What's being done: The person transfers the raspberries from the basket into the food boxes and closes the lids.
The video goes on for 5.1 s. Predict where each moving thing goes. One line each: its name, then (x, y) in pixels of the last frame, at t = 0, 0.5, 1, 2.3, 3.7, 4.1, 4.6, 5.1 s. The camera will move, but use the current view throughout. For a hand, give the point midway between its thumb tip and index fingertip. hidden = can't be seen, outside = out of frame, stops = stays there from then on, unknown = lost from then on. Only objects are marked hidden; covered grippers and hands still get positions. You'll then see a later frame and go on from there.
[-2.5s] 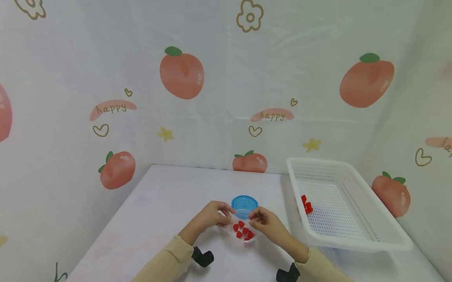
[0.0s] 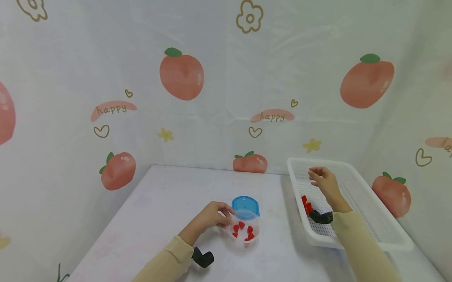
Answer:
red raspberry: (309, 205) (309, 205) (309, 205) (309, 203) (308, 169) (300, 162) (282, 169) (263, 189)
right hand: (310, 171) (310, 184) (309, 200) (310, 203) (308, 167) (300, 163) (281, 169) (261, 192)

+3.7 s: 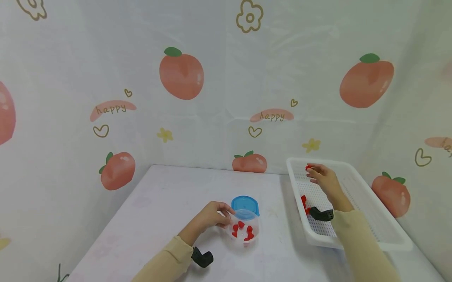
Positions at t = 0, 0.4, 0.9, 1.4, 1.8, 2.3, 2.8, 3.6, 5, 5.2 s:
red raspberry: (308, 168) (300, 162) (282, 168) (263, 189) (256, 204) (252, 216) (251, 218) (251, 220) (240, 241) (240, 241)
right hand: (308, 167) (300, 163) (281, 169) (261, 192) (252, 206) (249, 219) (247, 222) stops

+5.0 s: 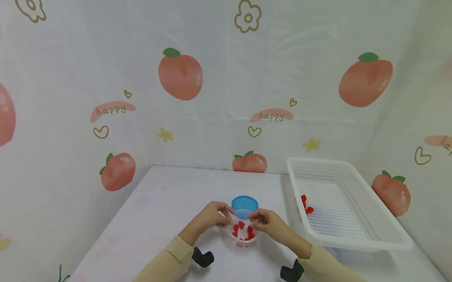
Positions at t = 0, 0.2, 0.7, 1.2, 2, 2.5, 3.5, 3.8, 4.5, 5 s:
red raspberry: (311, 209) (311, 209) (311, 209) (311, 209) (311, 209) (311, 209) (311, 209) (310, 209) (311, 209) (312, 199)
right hand: (247, 224) (247, 224) (250, 218) (271, 185) (301, 170) (304, 177) (309, 208) (311, 212) (313, 214) (313, 204)

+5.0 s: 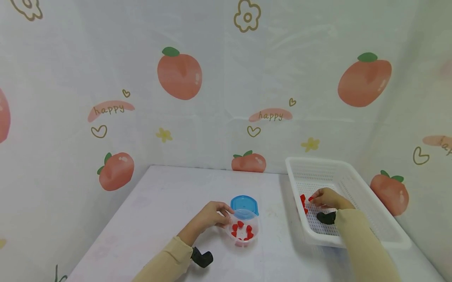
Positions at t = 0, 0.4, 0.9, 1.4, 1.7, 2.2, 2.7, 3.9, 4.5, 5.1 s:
red raspberry: (311, 199) (310, 187) (310, 170) (296, 164) (284, 168) (264, 185) (253, 203) (250, 213) stops
right hand: (312, 204) (310, 191) (309, 171) (295, 165) (282, 170) (262, 187) (250, 207) (247, 217) stops

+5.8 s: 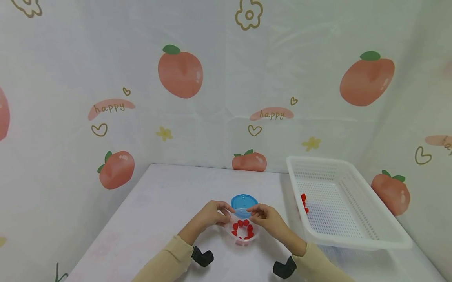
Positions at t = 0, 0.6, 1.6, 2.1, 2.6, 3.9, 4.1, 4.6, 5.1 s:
red raspberry: (303, 197) (303, 197) (303, 197) (303, 197) (303, 197) (304, 198) (304, 198) (304, 196) (303, 188)
right hand: (247, 217) (249, 214) (293, 169) (299, 169) (304, 182) (304, 203) (304, 204) (303, 198) (302, 187)

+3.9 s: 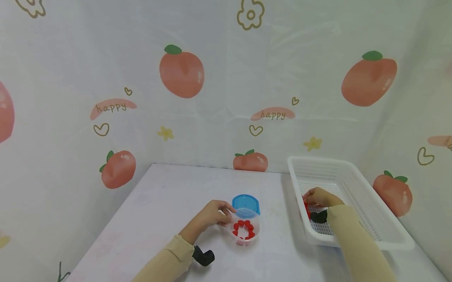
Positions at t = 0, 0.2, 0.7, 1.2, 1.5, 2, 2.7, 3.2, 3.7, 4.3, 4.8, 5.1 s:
red raspberry: (305, 198) (305, 198) (305, 196) (304, 188) (305, 179) (310, 167) (274, 180) (253, 204) (249, 217) (247, 222) stops
right hand: (305, 204) (305, 204) (305, 198) (303, 187) (303, 178) (310, 166) (275, 181) (252, 205) (246, 219) (245, 223) stops

